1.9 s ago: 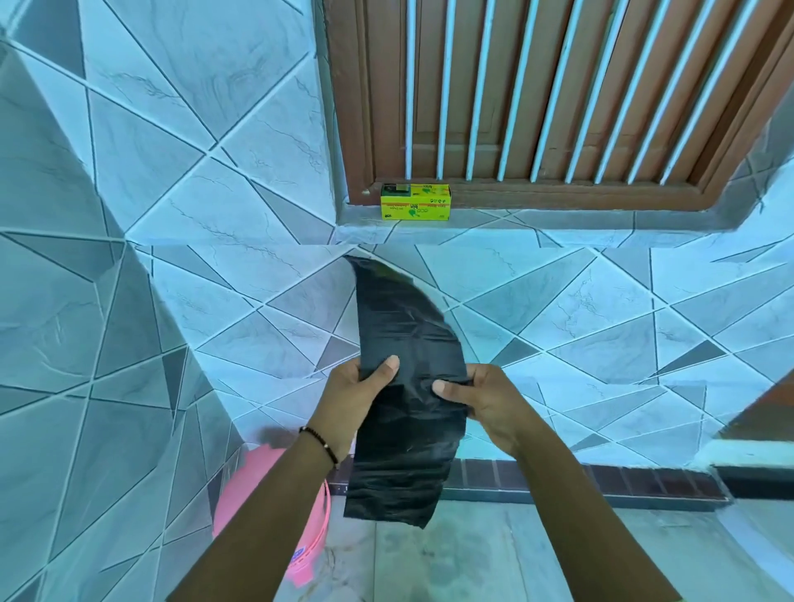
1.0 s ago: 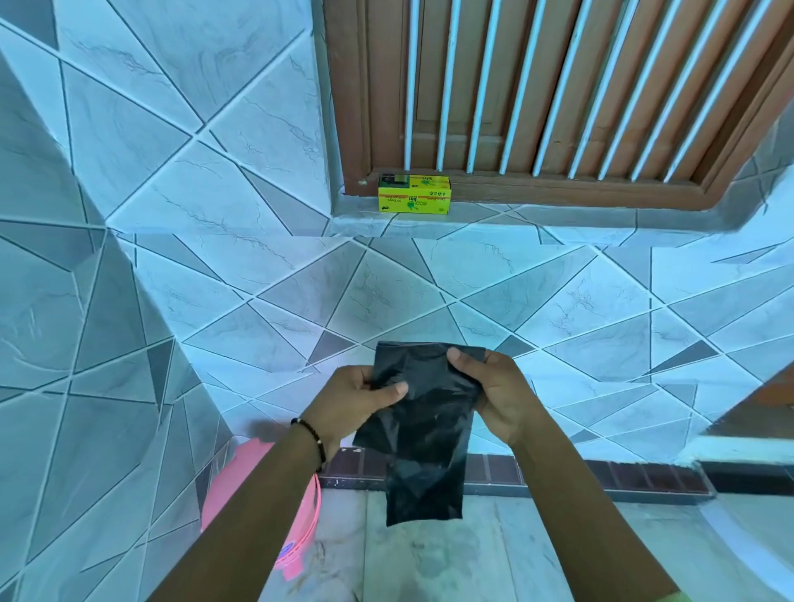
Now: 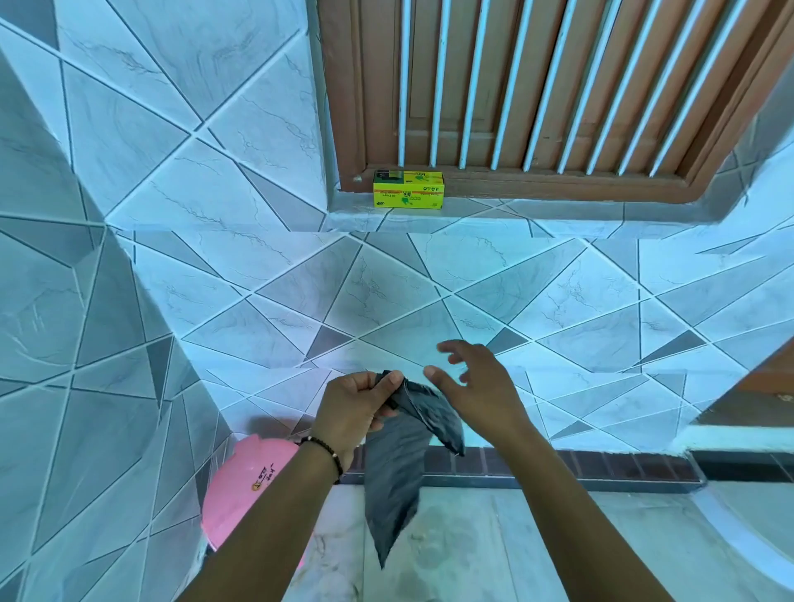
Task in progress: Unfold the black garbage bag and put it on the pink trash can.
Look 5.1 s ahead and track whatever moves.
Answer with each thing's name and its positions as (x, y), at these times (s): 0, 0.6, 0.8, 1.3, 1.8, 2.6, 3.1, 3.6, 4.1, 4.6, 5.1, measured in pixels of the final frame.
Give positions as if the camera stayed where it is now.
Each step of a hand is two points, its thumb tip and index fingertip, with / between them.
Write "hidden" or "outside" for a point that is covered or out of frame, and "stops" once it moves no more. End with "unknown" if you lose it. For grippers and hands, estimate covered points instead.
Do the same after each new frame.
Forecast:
black garbage bag: (403, 447) (400, 424) (404, 396) (421, 424) (420, 449) (394, 438) (382, 455) (392, 456) (387, 457) (392, 460) (379, 442)
left hand: (403, 371)/(400, 390) (378, 376)/(379, 388) (345, 389)/(345, 405) (426, 393)/(422, 403) (417, 390)/(409, 409) (385, 378)/(388, 380) (406, 394)/(396, 399) (403, 395)/(402, 390) (395, 397)/(388, 393) (396, 392)/(399, 399) (345, 382)/(362, 385)
right hand: (424, 366)/(433, 349) (449, 364)/(451, 369) (490, 355)/(491, 353) (421, 359)/(421, 365) (416, 386)/(421, 393) (423, 369)/(427, 381) (402, 388)/(410, 396) (399, 380)/(407, 386) (392, 393)/(397, 390) (401, 389)/(407, 402) (439, 380)/(435, 391)

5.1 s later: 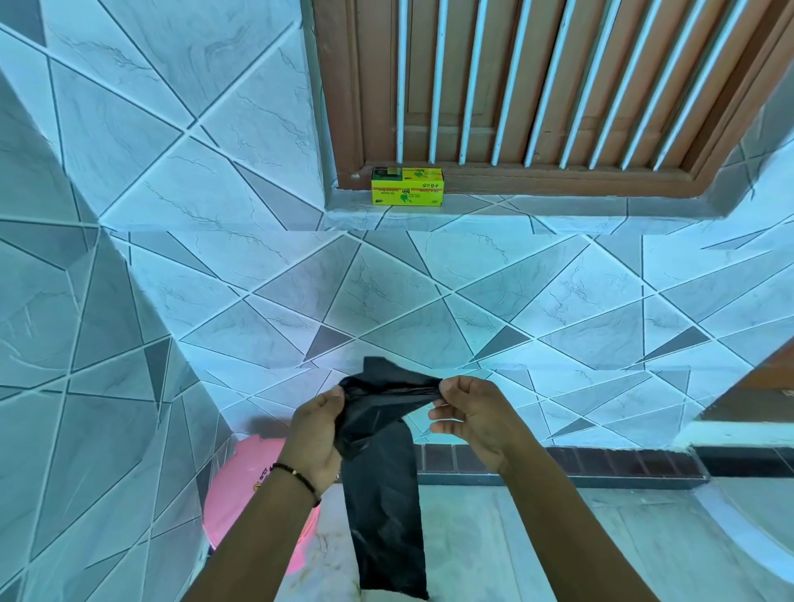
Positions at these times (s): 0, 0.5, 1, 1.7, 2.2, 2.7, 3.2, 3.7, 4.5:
black garbage bag: (380, 447) (406, 406) (388, 408) (413, 411) (397, 459) (417, 406) (403, 456) (403, 478) (422, 426)
left hand: (344, 386)/(361, 389) (347, 369)/(363, 385) (295, 375)/(290, 406) (292, 433)/(281, 419) (336, 381)/(354, 362) (300, 392)/(314, 376) (393, 395)/(375, 331) (396, 380)/(391, 376) (321, 394)/(320, 377)
right hand: (440, 383)/(436, 394) (453, 375)/(434, 372) (444, 392)/(437, 372) (501, 381)/(493, 335) (450, 404)/(433, 409) (486, 362)/(498, 342) (441, 384)/(405, 388) (446, 388)/(419, 390) (517, 383)/(523, 374)

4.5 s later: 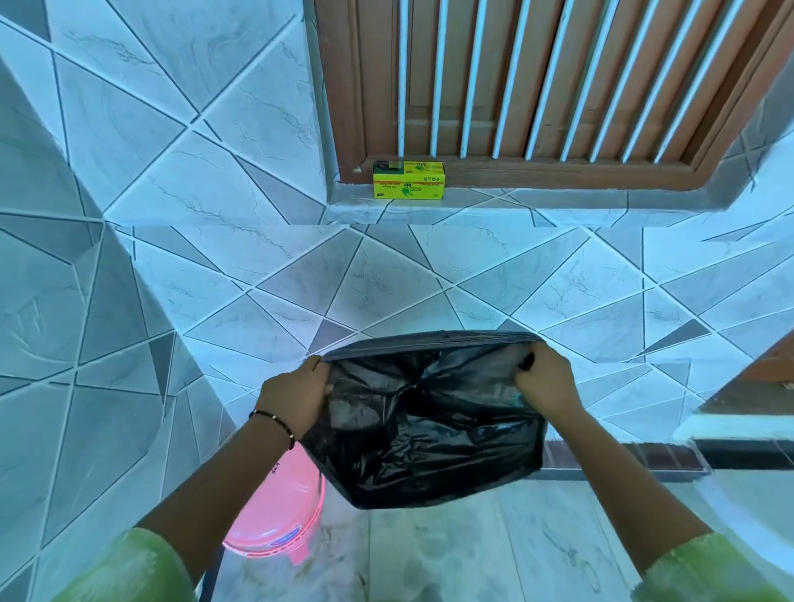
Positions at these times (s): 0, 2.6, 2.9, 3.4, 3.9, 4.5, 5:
black garbage bag: (424, 416) (377, 449) (317, 466) (245, 474) (222, 423) (233, 367) (262, 422)
left hand: (324, 385)/(324, 368) (297, 513)/(264, 498) (210, 502)/(143, 507) (170, 456)/(173, 438) (140, 428)/(174, 406) (123, 428)/(116, 398) (167, 503)/(183, 468)
right hand: (518, 373)/(524, 365) (454, 387)/(448, 367) (401, 420)/(396, 397) (279, 404)/(222, 396) (323, 330)/(319, 326) (293, 319)/(318, 292) (345, 386)/(337, 391)

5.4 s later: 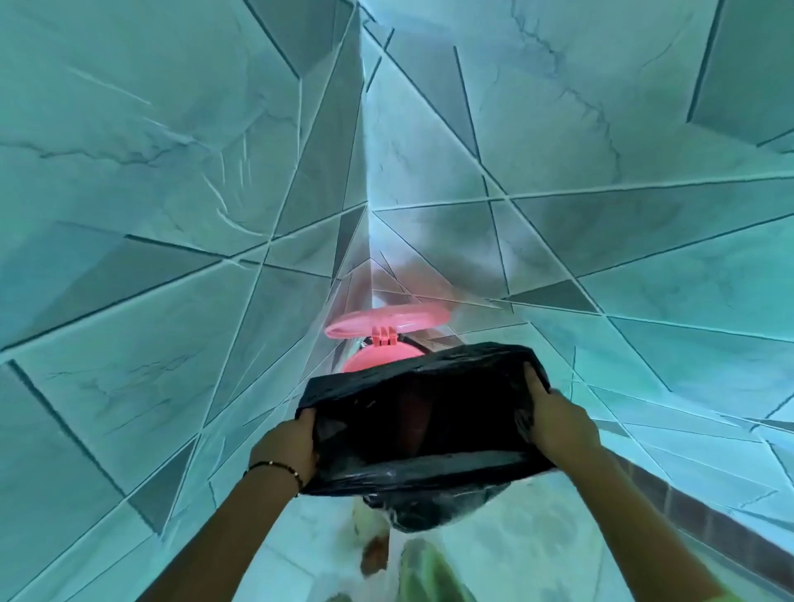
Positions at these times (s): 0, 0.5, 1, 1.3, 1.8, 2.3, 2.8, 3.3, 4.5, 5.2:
black garbage bag: (424, 428) (396, 408) (386, 415) (386, 405) (390, 417) (387, 404) (390, 399) stops
left hand: (314, 446)/(310, 408) (318, 428)/(307, 403) (336, 430)/(321, 409) (337, 425)/(322, 413) (340, 454)/(330, 435) (332, 422)/(326, 423) (348, 372)/(341, 351) (353, 365)/(348, 340) (357, 449)/(359, 444) (330, 426)/(354, 424)
right hand: (536, 412)/(527, 357) (479, 398)/(459, 378) (445, 399)/(432, 368) (444, 392)/(434, 363) (447, 437)/(448, 402) (449, 402)/(448, 386) (432, 370)/(432, 353) (440, 345)/(435, 344) (434, 430)/(434, 429) (447, 407)/(438, 405)

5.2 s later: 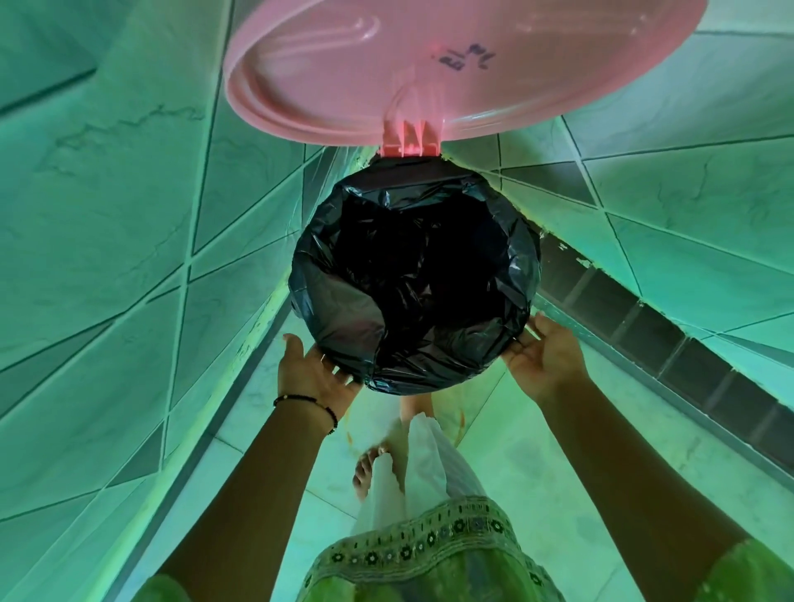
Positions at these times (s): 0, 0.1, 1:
black garbage bag: (414, 276) (414, 276) (422, 348)
pink trash can lid: (457, 62) (457, 62) (434, 195)
left hand: (294, 333)/(343, 328) (285, 323)/(346, 318) (335, 252)/(362, 166)
right hand: (529, 316)/(513, 310) (535, 313)/(516, 305) (553, 258)/(522, 173)

